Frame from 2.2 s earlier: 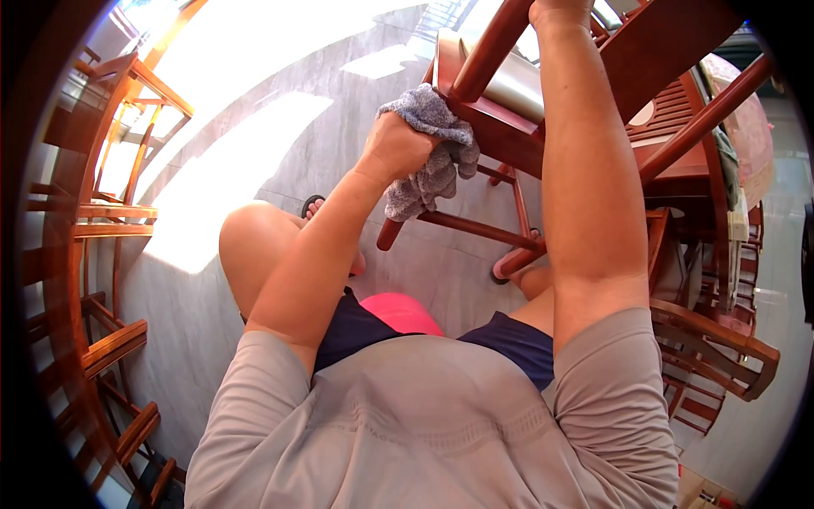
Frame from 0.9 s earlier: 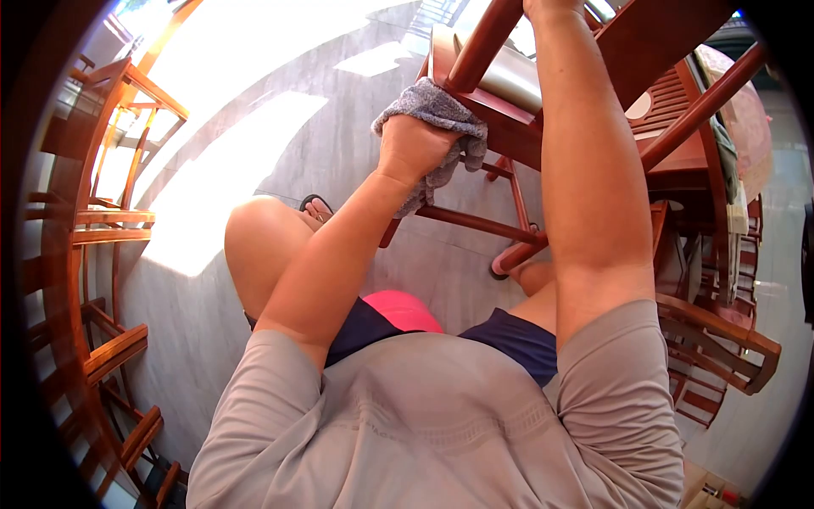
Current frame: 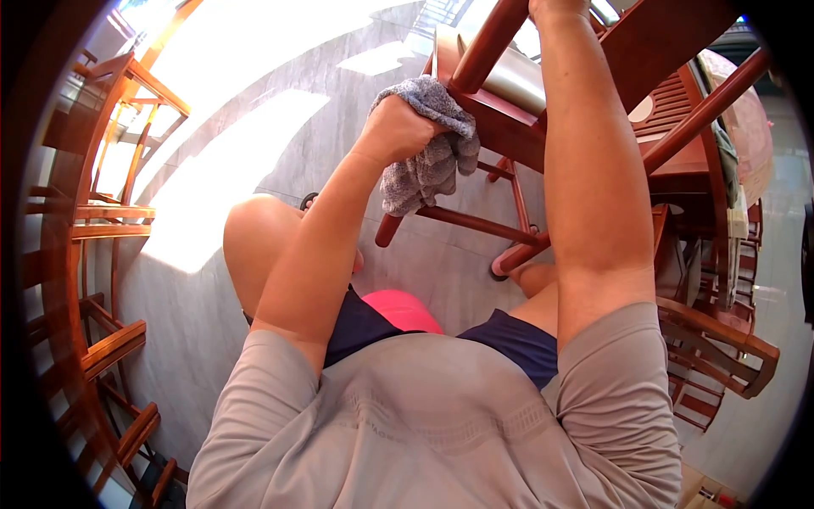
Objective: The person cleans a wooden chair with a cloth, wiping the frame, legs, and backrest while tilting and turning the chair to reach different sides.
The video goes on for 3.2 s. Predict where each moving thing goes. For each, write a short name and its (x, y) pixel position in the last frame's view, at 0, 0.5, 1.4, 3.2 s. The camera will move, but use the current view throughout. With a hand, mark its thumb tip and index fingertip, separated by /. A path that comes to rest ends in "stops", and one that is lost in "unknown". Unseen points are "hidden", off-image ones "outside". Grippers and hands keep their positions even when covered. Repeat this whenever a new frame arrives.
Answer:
grey cleaning cloth: (432, 150) (425, 150) (446, 137) (455, 122)
left hand: (450, 121)/(445, 103) (443, 118)/(440, 103) (465, 118)/(454, 99) (468, 119)/(457, 97)

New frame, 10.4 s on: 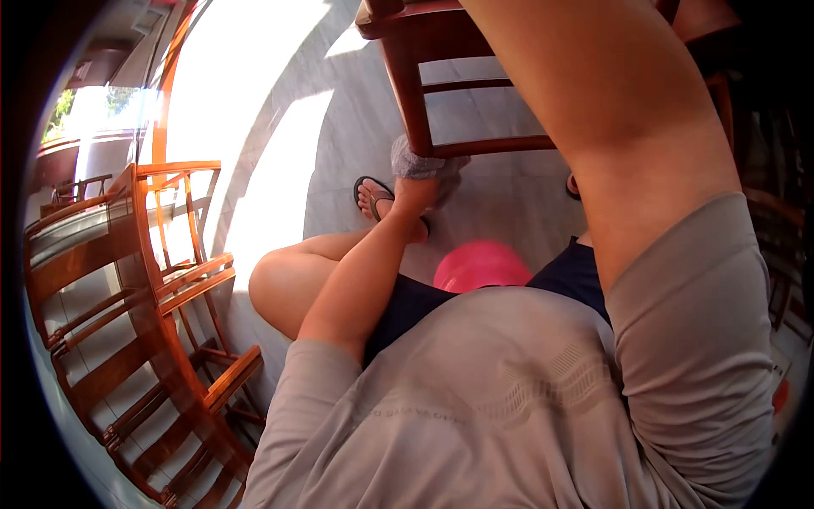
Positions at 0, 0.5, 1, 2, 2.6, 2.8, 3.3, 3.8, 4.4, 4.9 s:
grey cleaning cloth: hidden hidden (332, 86) (384, 44) (379, 56) (385, 62) (415, 62) (413, 55) (430, 114) (490, 124)
wooden chair with cream seat cushion: hidden hidden (465, 16) outside (559, 1) (557, 5) (578, 10) (591, 20) (566, 33) (568, 11)

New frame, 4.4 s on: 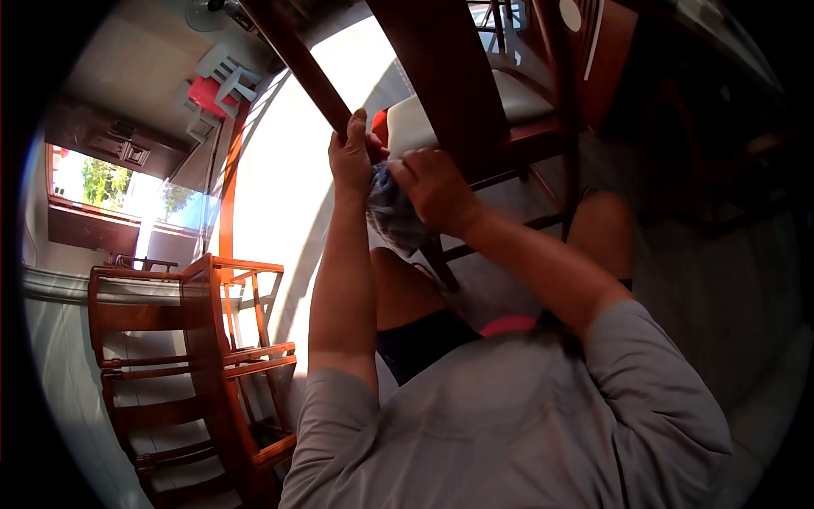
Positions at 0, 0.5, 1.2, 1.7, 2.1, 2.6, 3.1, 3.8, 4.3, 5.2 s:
grey cleaning cloth: (394, 214) (425, 212) (598, 145) (566, 115) (559, 111) (611, 154) (641, 146) (561, 130) (577, 129) (564, 111)
wooden chair with cream seat cushion: (468, 137) (469, 119) (472, 139) (474, 139) (475, 146) (473, 137) (476, 137) (475, 142) (475, 136) (474, 132)
left hand: (359, 115)/(366, 117) (380, 122)/(372, 121) (377, 121)/(368, 121) (377, 120)/(367, 122) (377, 120)/(368, 123) (375, 117)/(367, 122) (377, 116)/(368, 121) (375, 114)/(367, 119) (375, 111)/(369, 117) (374, 106)/(368, 112)
right hand: (405, 185)/(402, 169) (466, 175)/(452, 159) (636, 93)/(625, 97) (520, 138)/(532, 131) (548, 143)/(537, 121) (648, 116)/(627, 109) (622, 112)/(622, 114) (555, 105)/(554, 89) (579, 105)/(576, 91) (547, 92)/(549, 84)

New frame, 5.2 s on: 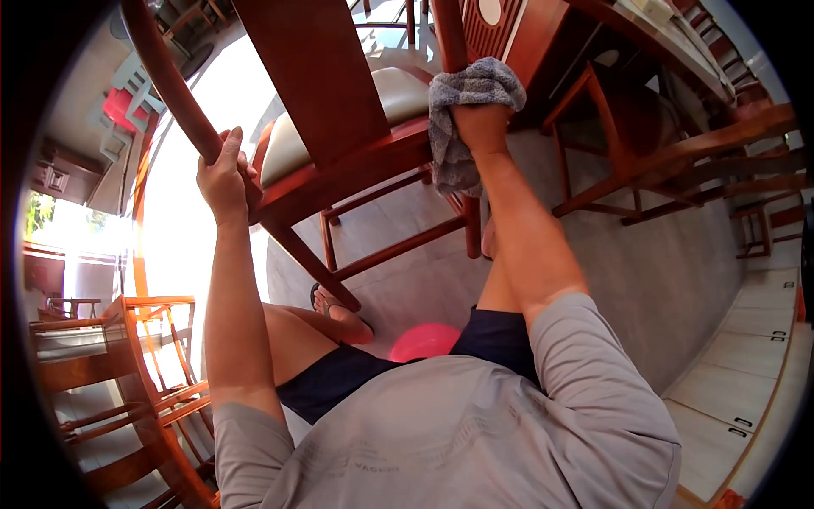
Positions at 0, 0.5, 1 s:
right hand: (444, 87)/(448, 77) (447, 85)/(454, 76) (466, 84)/(470, 70)

